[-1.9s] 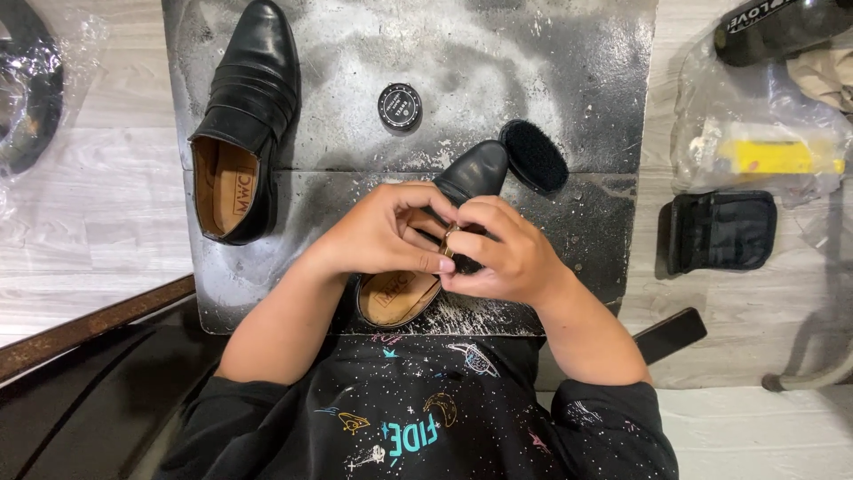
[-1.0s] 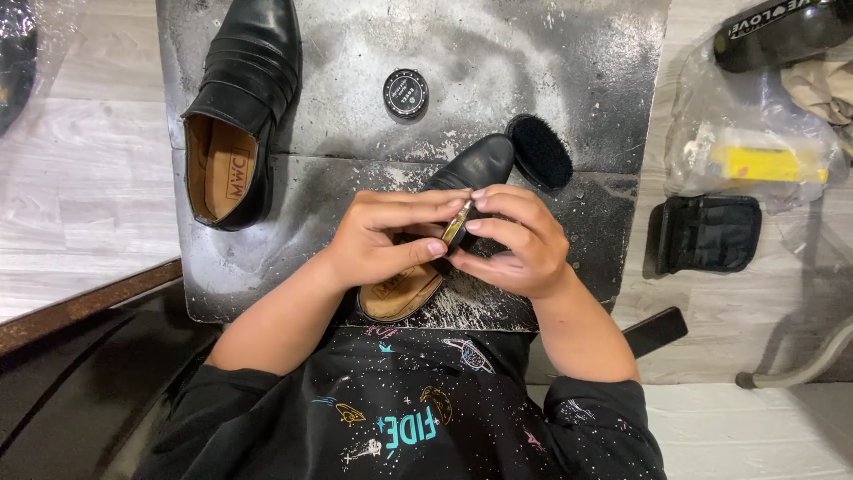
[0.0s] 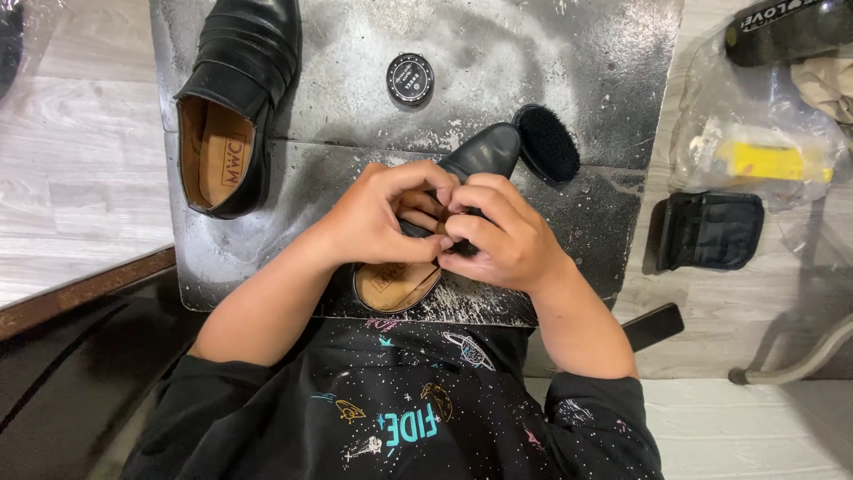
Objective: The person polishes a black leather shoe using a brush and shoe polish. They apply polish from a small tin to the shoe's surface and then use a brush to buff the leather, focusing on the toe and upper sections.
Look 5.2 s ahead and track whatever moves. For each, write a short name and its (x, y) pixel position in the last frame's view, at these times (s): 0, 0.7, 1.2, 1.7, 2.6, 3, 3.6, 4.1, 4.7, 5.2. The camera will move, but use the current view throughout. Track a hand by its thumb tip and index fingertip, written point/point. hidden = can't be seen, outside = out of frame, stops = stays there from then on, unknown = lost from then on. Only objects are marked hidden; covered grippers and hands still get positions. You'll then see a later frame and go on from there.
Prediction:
black leather loafer: (432, 221) (432, 221) (432, 221) (432, 221) (432, 221) (432, 221) (432, 221) (432, 221) (448, 223) (454, 223)
small tin of black polish: (441, 229) (446, 221) (445, 223) (443, 230) (421, 209) (406, 199) (382, 243) (361, 147) (379, 132) (379, 132)
tin lid with gold inside: (457, 235) (455, 226) (456, 227) (453, 233) (521, 210) (533, 193) (601, 165) (599, 119) (603, 119) (607, 117)
left hand: (447, 239)/(450, 205) (441, 235)/(449, 202) (440, 237)/(455, 204) (446, 245)/(455, 209) (441, 203)/(452, 172) (380, 172)/(429, 148) (340, 203)/(416, 199) (384, 156)/(379, 123) (480, 181)/(498, 133) (474, 184)/(495, 142)
right hand: (427, 231)/(447, 229) (443, 237)/(467, 208) (440, 235)/(471, 197) (439, 232)/(467, 212) (468, 216)/(508, 177) (484, 202)/(534, 151) (546, 171)/(628, 117) (558, 130)/(628, 62) (579, 116)/(648, 63) (581, 115)/(647, 62)

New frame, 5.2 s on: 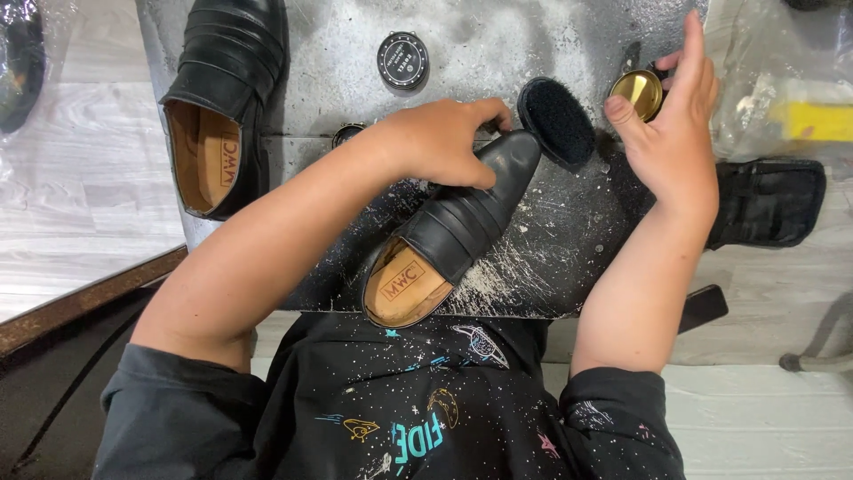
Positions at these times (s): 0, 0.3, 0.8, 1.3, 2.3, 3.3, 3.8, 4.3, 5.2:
black leather loafer: (454, 229) (454, 229) (471, 220) (471, 220) (459, 225) (426, 283) (430, 280) (432, 268) (420, 263)
left hand: (477, 182)/(503, 130) (474, 178)/(498, 131) (489, 236)/(494, 208) (483, 294)/(486, 263) (506, 165)/(498, 141) (433, 285)/(469, 231) (470, 306)/(477, 227) (465, 321)/(476, 201) (463, 272)/(455, 259)
right hand: (605, 93)/(690, 20) (602, 91)/(688, 21) (608, 91)/(690, 20) (603, 91)/(686, 20) (594, 93)/(678, 23) (476, 278)/(498, 255) (469, 323)/(473, 288) (496, 303)/(498, 305) (461, 281)/(477, 273)

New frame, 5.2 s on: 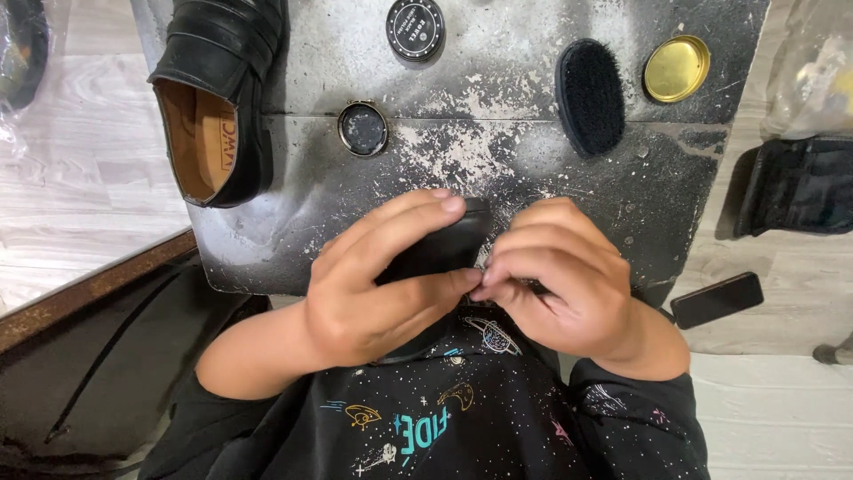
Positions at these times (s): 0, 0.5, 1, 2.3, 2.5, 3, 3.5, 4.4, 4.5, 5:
black leather loafer: (421, 269) (420, 261) (424, 256) (427, 217) (431, 218) (430, 224) (424, 219) (409, 286) (406, 276) (419, 285)
left hand: (471, 276)/(462, 263) (469, 300)/(455, 270) (463, 289)/(457, 260) (421, 169)/(426, 158) (428, 196)/(420, 180) (397, 198)/(424, 145) (355, 297)/(386, 248) (432, 277)/(411, 101) (433, 263)/(360, 110) (458, 284)/(478, 170)
right hand: (470, 284)/(487, 278) (479, 312)/(501, 299) (517, 280)/(506, 293) (500, 158)/(503, 86) (491, 158)/(492, 102) (505, 158)/(480, 103) (494, 152)/(482, 98) (461, 277)/(486, 222) (462, 271)/(490, 220) (451, 289)/(482, 243)

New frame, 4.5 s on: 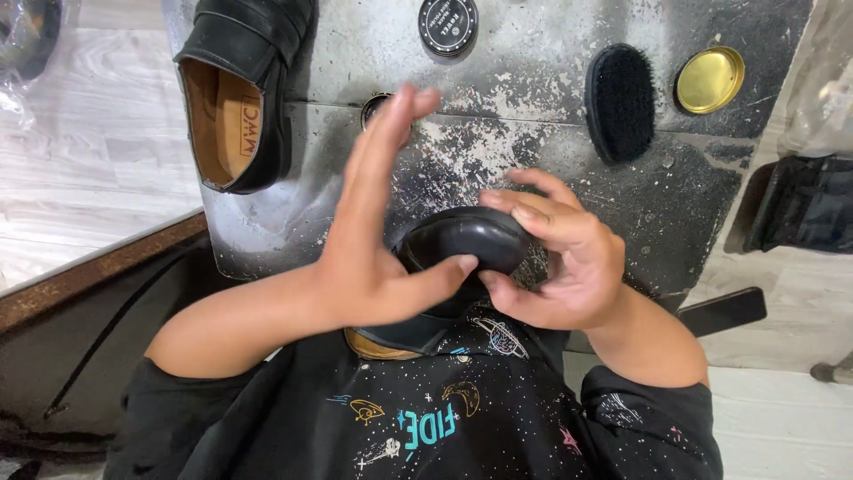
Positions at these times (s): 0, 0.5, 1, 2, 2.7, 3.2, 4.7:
black leather loafer: (433, 271) (447, 280) (445, 270) (445, 262) (444, 263) (439, 266) (462, 257)
left hand: (460, 259)/(405, 99) (484, 281)/(522, 166) (466, 270)/(510, 188) (455, 264)/(484, 155) (432, 265)/(486, 140) (415, 230)/(434, 228) (478, 283)/(493, 273)
right hand: (484, 269)/(523, 218) (473, 286)/(515, 241) (477, 285)/(514, 235) (508, 264)/(540, 204) (506, 257)/(534, 197) (508, 255)/(540, 199) (483, 289)/(492, 291)

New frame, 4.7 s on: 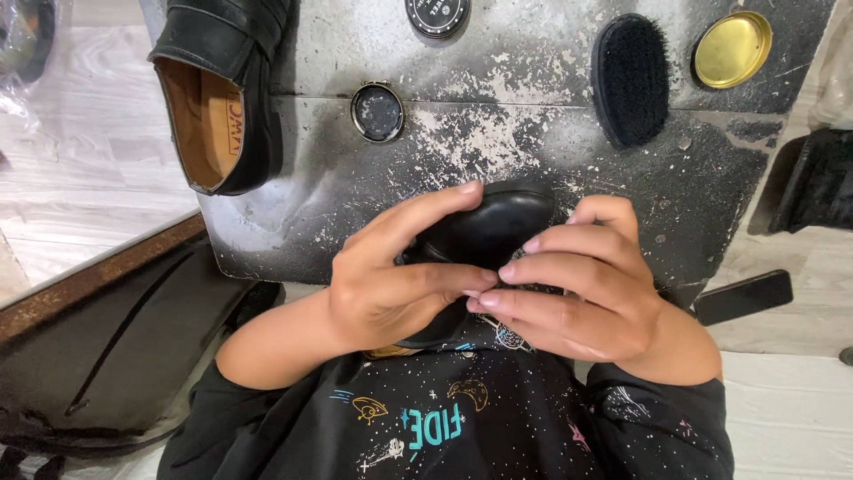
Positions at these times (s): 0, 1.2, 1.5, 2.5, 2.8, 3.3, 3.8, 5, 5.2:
black leather loafer: (453, 259) (436, 242) (435, 242) (433, 219) (429, 219) (424, 228) (414, 220) (420, 223) (421, 217)
black oval shoe brush: (630, 80) (630, 80) (630, 80) (630, 80) (630, 80) (603, 102) (535, 198) (485, 244) (504, 226)
left hand: (472, 284)/(485, 276) (455, 251)/(460, 235) (456, 238)/(461, 224) (435, 177)/(442, 155) (426, 173)/(431, 140) (443, 188)/(442, 173) (443, 229)/(441, 178) (436, 218)/(459, 115) (441, 230)/(464, 112)
right hand: (477, 290)/(485, 295) (495, 309)/(516, 283) (515, 286)/(513, 284) (628, 114)/(661, 112) (649, 119)/(698, 70) (581, 142)/(626, 78) (609, 181)/(516, 130) (472, 295)/(461, 243) (491, 283)/(486, 219)

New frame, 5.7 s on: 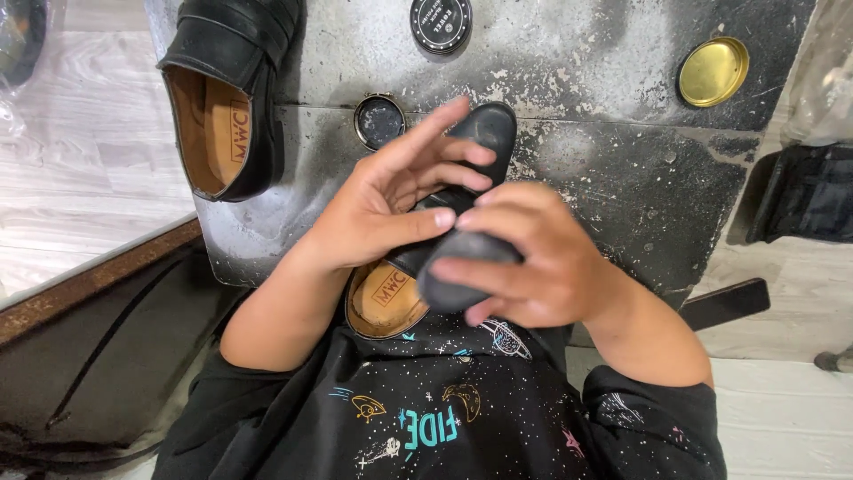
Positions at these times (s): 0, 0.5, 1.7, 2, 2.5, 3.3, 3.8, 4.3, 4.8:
black leather loafer: (432, 221) (436, 229) (449, 233) (441, 229) stops
black oval shoe brush: (471, 269) (524, 251) (542, 184) (528, 155) (480, 217) (520, 146) (513, 158) (522, 173) (525, 213)
left hand: (448, 222)/(462, 110) (425, 267)/(463, 132) (440, 227)/(458, 93) (457, 186)/(467, 98) (437, 151)/(463, 100) (430, 144)/(462, 97) (436, 143)/(466, 100) stops
right hand: (459, 317)/(439, 269) (556, 282)/(506, 240) (521, 221)/(531, 165) (501, 169)/(501, 132) (458, 242)/(454, 205) (478, 161)/(496, 119) (472, 179)/(486, 136) (542, 201)/(529, 140) (544, 261)/(548, 205)

